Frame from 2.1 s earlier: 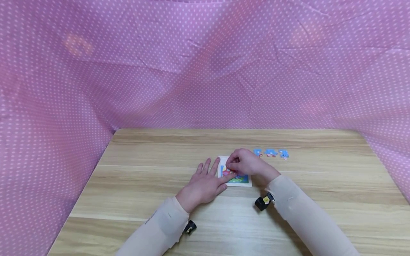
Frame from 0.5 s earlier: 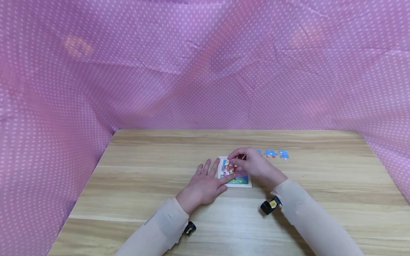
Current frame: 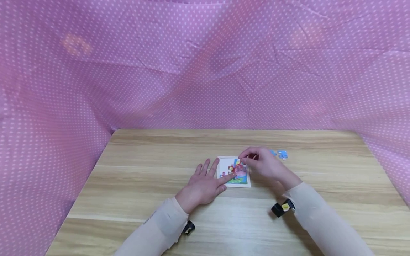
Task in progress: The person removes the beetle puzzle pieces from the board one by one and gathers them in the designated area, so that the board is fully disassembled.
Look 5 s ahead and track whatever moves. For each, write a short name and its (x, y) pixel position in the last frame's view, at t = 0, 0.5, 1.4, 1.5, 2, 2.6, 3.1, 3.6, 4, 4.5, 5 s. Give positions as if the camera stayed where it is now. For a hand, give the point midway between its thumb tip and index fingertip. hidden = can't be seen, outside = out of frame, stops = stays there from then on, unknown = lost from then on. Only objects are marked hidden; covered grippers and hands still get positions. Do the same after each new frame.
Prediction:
blue, yellow and red edge puzzle piece: (238, 162) (246, 163) (256, 163) (257, 163) (258, 164) (258, 164) (258, 163) (258, 163) (257, 163) hidden hidden
right hand: (238, 160) (246, 160) (256, 160) (257, 161) (257, 161) (257, 160) (257, 160) (257, 160) (255, 162) (247, 162) (235, 164)

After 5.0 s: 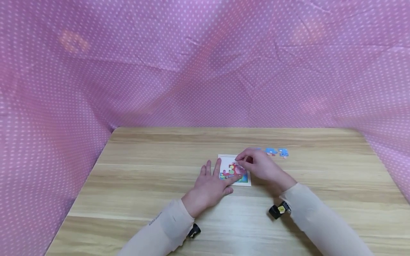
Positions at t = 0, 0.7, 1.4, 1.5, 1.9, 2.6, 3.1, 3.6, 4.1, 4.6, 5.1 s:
red and yellow center puzzle piece: (233, 168) (233, 169) (232, 168) (232, 168) (232, 168) (232, 167) (233, 166) (241, 164) (255, 163) (262, 161) (265, 160)
right hand: (235, 162) (231, 163) (231, 163) (231, 163) (231, 163) (230, 162) (231, 159) (240, 157) (253, 156) (261, 156) (264, 156)

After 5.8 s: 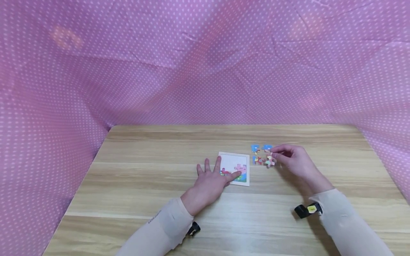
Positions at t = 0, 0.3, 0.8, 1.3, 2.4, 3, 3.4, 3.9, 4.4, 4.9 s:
right hand: (268, 154) (267, 155) (266, 155) (266, 155) (266, 155) (267, 155) (254, 159) (239, 161) (235, 162) (234, 163)

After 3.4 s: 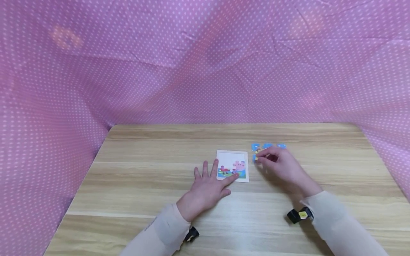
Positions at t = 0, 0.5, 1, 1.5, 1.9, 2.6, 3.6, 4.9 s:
pink puzzle piece: (240, 164) (240, 164) (240, 164) (239, 165) (239, 165) (238, 166) (240, 166) (257, 160)
right hand: (255, 159) (239, 161) (235, 161) (235, 162) (235, 162) (235, 163) (236, 164) (254, 157)

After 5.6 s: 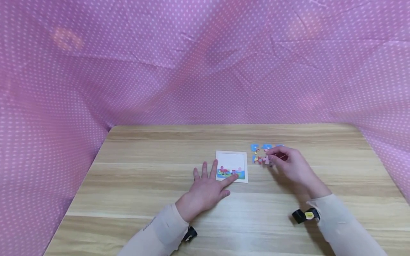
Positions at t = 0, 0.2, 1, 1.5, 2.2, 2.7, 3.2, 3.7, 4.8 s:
pink puzzle piece: (268, 160) (270, 159) (280, 160) stops
right hand: (265, 157) (267, 155) (276, 156) (278, 157) (276, 157) (276, 158) (276, 156) (270, 154) (230, 162)

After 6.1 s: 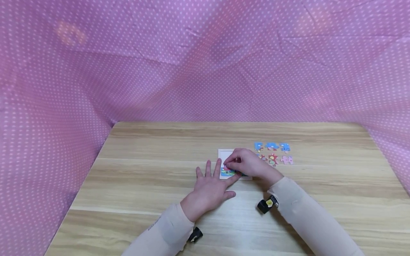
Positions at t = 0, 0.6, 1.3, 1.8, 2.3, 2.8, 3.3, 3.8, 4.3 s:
blue-green and red corner puzzle piece: (226, 171) (226, 171) (226, 171) (228, 169) (236, 167) (237, 167) (243, 167) (254, 168) (259, 171)
right hand: (223, 165) (223, 165) (223, 166) (224, 163) (233, 159) (234, 160) (240, 160) (251, 160) (256, 165)

